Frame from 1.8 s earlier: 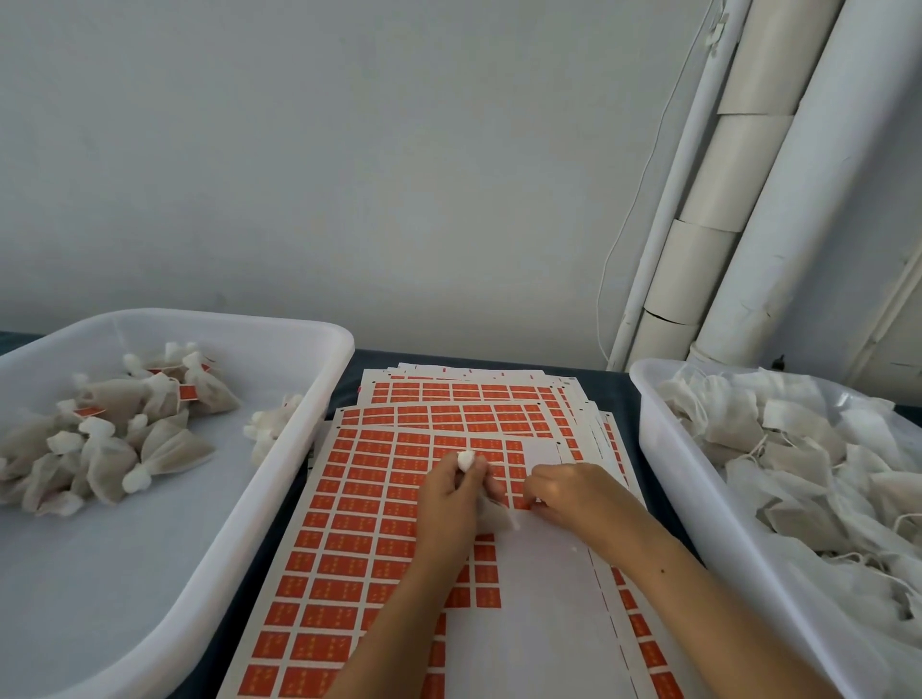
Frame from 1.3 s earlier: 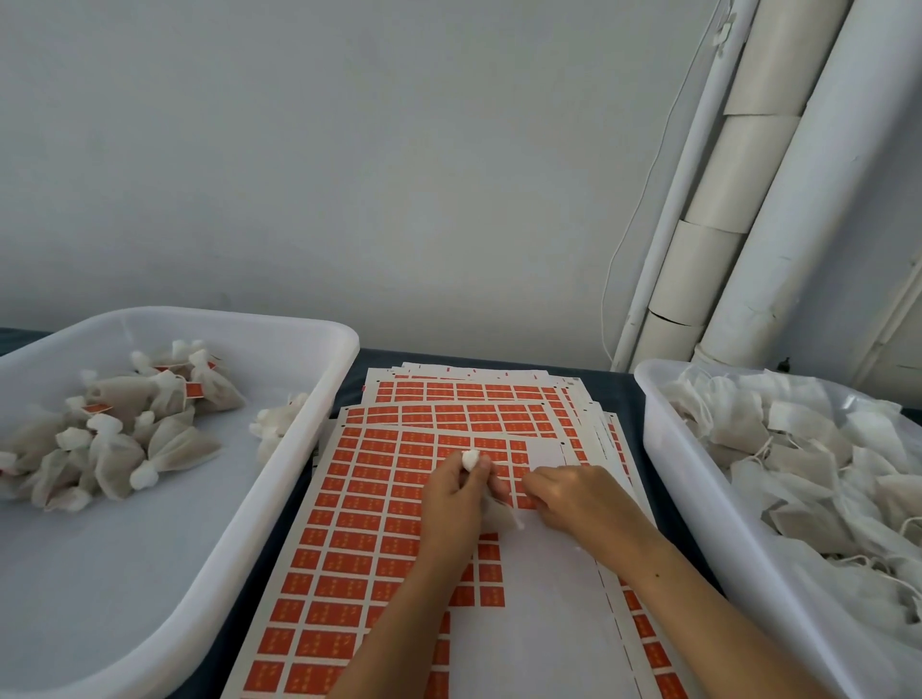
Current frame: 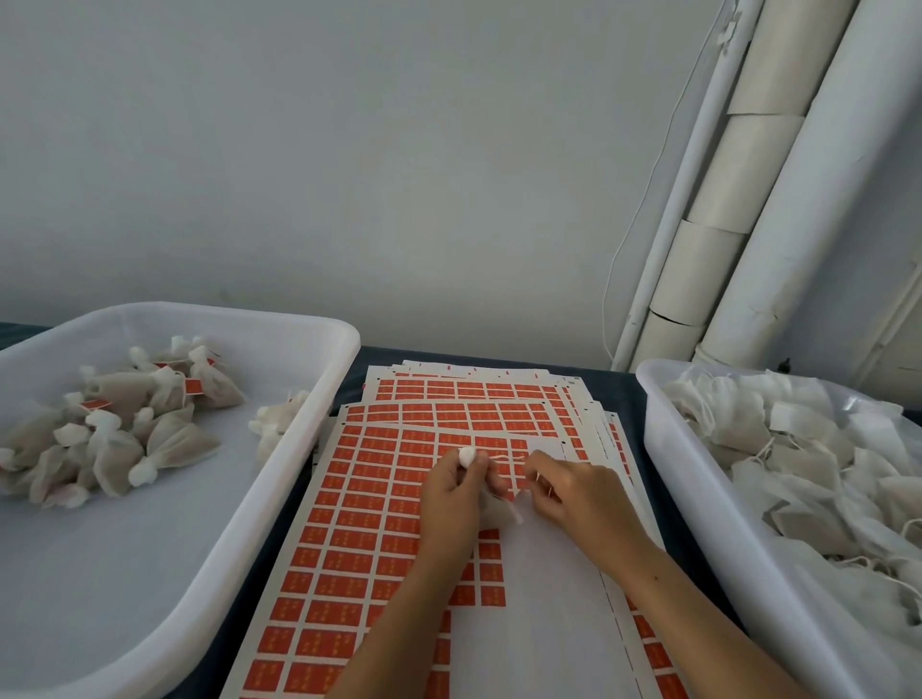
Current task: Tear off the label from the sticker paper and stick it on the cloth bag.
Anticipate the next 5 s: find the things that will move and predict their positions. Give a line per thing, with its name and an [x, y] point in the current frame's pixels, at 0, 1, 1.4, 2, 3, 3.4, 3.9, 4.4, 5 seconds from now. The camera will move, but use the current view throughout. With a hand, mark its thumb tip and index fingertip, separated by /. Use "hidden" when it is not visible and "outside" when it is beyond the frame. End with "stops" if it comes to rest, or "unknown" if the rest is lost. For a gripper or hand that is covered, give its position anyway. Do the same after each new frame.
white cloth drawstring bag: [496, 512] [488, 519] [493, 529] [506, 541] [510, 548] [510, 550] [510, 550] [511, 550] [508, 539]
red sticker label: [524, 484] [548, 426] [559, 436] [574, 440] [524, 473] [525, 474] [527, 474] [523, 473] [523, 460]
left hand: [476, 449]/[494, 470] [493, 450]/[498, 458] [505, 455]/[499, 451] [513, 468]/[532, 455] [523, 479]/[538, 456] [525, 482]/[540, 456] [529, 483]/[542, 456] [532, 481]/[544, 450] [505, 456]/[541, 497]
right hand: [517, 489]/[517, 464] [565, 429]/[569, 423] [567, 439]/[569, 435] [582, 440]/[584, 435] [533, 462]/[543, 464] [532, 463]/[542, 464] [532, 459]/[553, 441] [527, 460]/[516, 463] [537, 458]/[532, 452]

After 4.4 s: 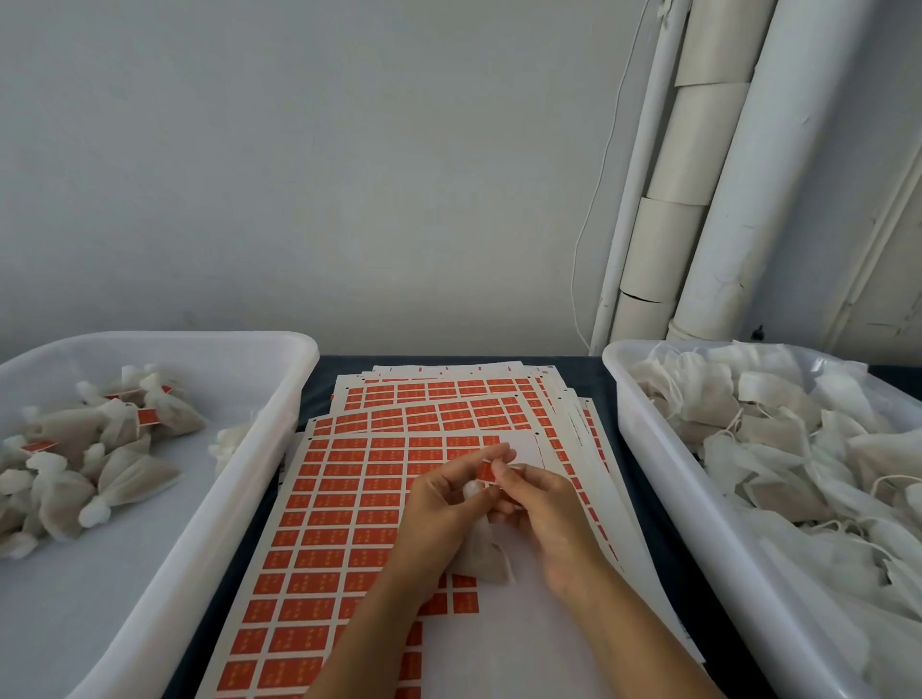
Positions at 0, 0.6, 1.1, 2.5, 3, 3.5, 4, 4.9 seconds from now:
red sticker label: [488, 471] [485, 458] [490, 457] [503, 486] [504, 488] [504, 481] [498, 488] [496, 464]
left hand: [498, 478]/[508, 445] [469, 456]/[507, 494] [498, 464]/[503, 484] [496, 493]/[505, 505] [495, 497]/[505, 505] [508, 489]/[510, 495] [498, 492]/[513, 497] [486, 462]/[504, 484]
right hand: [492, 458]/[482, 462] [499, 455]/[495, 449] [489, 461]/[478, 442] [501, 476]/[508, 475] [500, 479]/[512, 478] [499, 478]/[514, 476] [493, 477]/[502, 487] [483, 490]/[482, 474]

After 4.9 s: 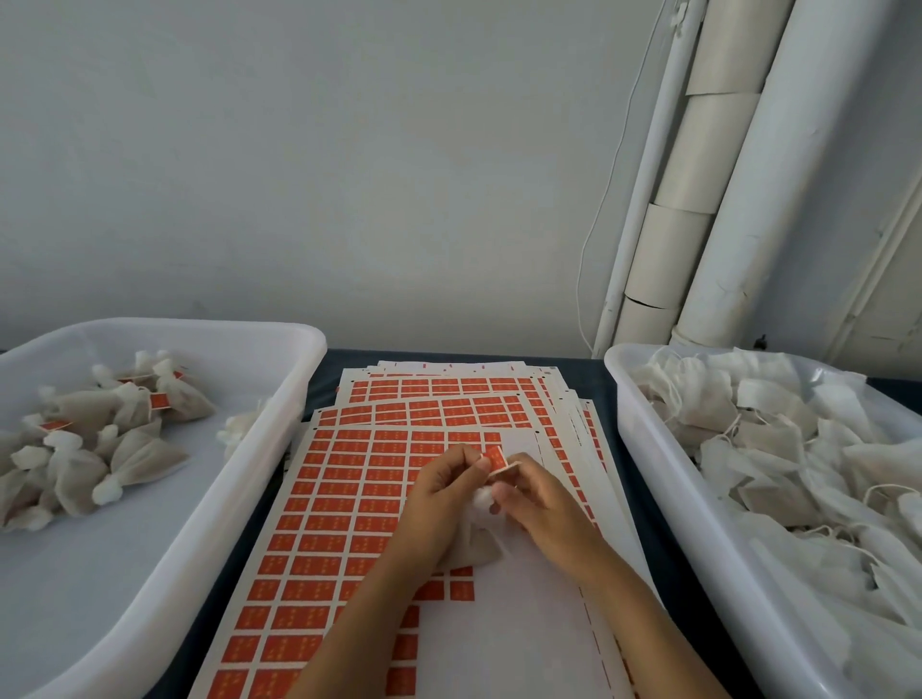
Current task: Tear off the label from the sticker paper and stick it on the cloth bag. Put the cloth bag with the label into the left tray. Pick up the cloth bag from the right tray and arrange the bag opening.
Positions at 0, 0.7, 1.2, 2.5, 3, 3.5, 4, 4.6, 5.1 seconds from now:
white cloth drawstring bag: [477, 536] [473, 450] [278, 342] [239, 417] stops
red sticker label: [496, 458] [380, 389] [299, 339] hidden hidden hidden [272, 392] [272, 392] hidden
white cloth drawstring bag: hidden hidden hidden [661, 379] [662, 372] [648, 341] [500, 423] [461, 449] [469, 458]
left hand: [485, 456]/[503, 478] [483, 469]/[472, 458] [272, 364]/[259, 356] [573, 412]/[579, 387] [565, 398]/[566, 379] [574, 382]/[558, 361] [515, 390]/[501, 394] [491, 442]/[485, 449] [489, 445]/[487, 457]
right hand: [482, 482]/[481, 468] [472, 450]/[485, 428] [294, 374]/[291, 359] [651, 393]/[678, 378] [695, 344]/[689, 354] [668, 290]/[664, 315] [510, 365]/[514, 372] [485, 446]/[482, 446] [487, 455]/[495, 455]

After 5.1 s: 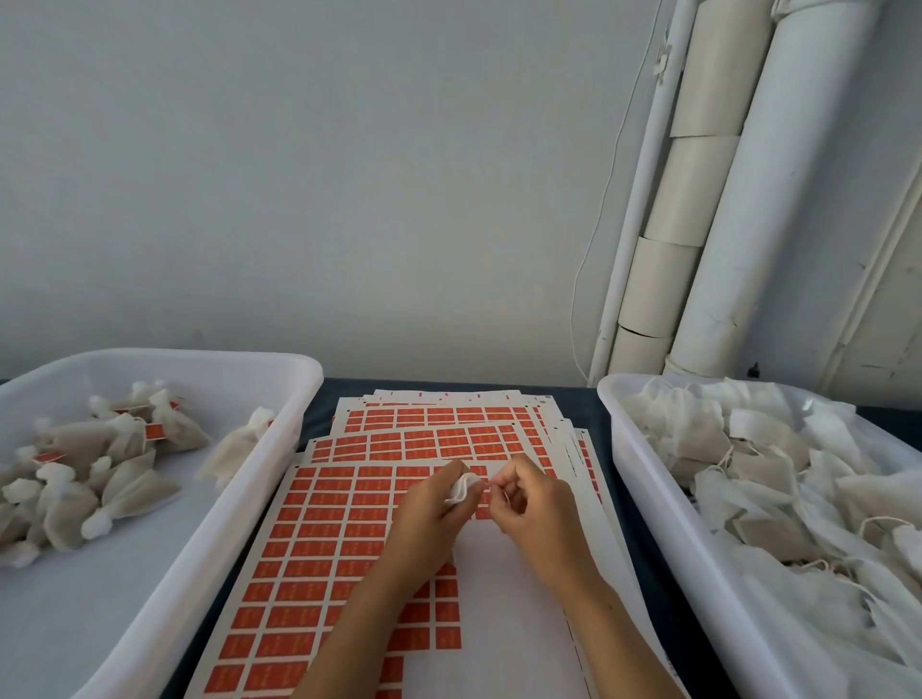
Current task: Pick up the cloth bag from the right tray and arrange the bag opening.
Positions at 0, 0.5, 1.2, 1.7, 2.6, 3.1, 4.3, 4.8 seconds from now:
white cloth drawstring bag: [462, 490] [449, 497] [478, 529] [467, 521] [479, 514] [479, 519] [480, 522] [475, 526]
left hand: [483, 477]/[481, 489] [460, 455]/[466, 488] [475, 472]/[501, 477] [463, 470]/[468, 468] [482, 490]/[481, 462] [483, 493]/[486, 471] [477, 491]/[479, 485] [471, 493]/[479, 487]
right hand: [481, 487]/[489, 487] [493, 478]/[507, 473] [475, 490]/[476, 470] [477, 487]/[481, 492] [475, 490]/[482, 484] [475, 486]/[478, 479] [485, 478]/[478, 488] [474, 496]/[474, 486]

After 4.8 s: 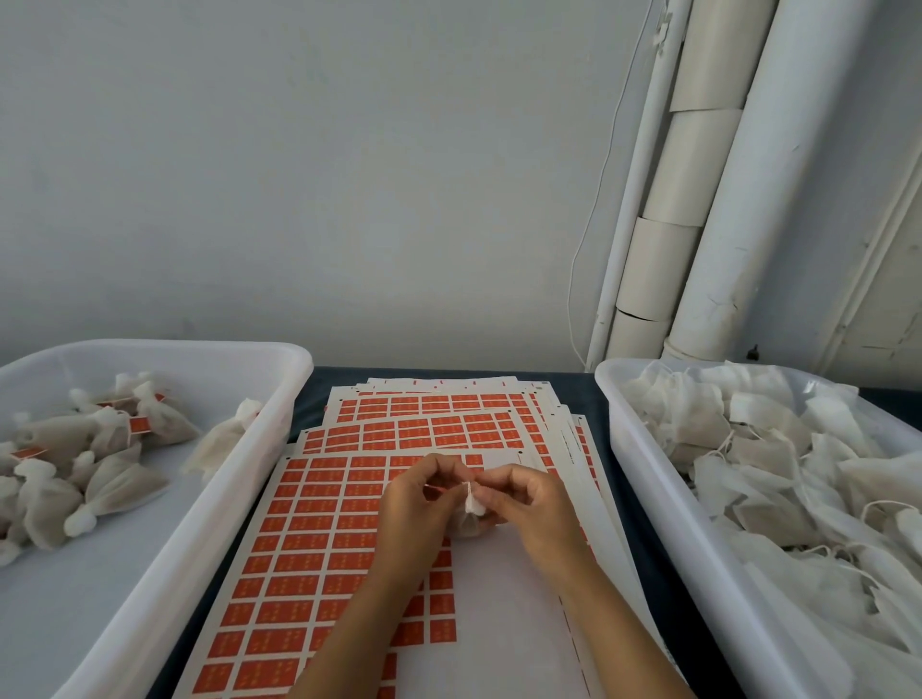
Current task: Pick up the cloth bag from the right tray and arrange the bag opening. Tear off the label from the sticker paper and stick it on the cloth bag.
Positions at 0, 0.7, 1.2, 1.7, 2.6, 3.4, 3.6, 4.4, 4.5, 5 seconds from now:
white cloth drawstring bag: [470, 516] [482, 508] [470, 509] [462, 500] [463, 509] [469, 511] [445, 496] [433, 499] stops
left hand: [466, 482]/[474, 477] [490, 492]/[488, 479] [482, 481]/[483, 486] [475, 471]/[473, 497] [475, 473]/[483, 499] [481, 476]/[491, 509] [447, 461]/[456, 499] [432, 465]/[445, 496] stops
right hand: [469, 486]/[468, 476] [488, 472]/[489, 472] [481, 480]/[489, 480] [492, 481]/[505, 480] [470, 494]/[470, 488] [470, 492]/[484, 488] [489, 488]/[492, 482] [474, 513]/[471, 481] [484, 533]/[479, 498] [478, 516]/[465, 483]

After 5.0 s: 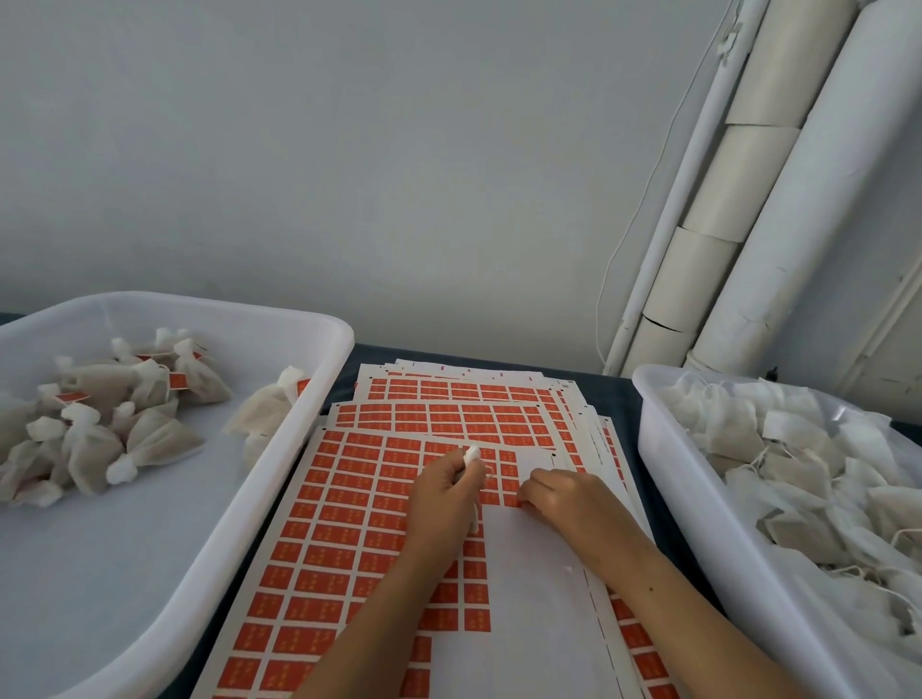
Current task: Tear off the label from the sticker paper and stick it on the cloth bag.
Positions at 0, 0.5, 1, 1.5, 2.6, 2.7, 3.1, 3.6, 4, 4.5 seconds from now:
right hand: [512, 506]/[498, 473] [520, 518]/[511, 485] [531, 549]/[516, 509] [511, 490]/[498, 467] [512, 501]/[496, 479] [517, 507]/[505, 485] [513, 497]/[499, 475] [512, 495]/[497, 475] [514, 494]/[503, 481] [522, 514]/[500, 480]

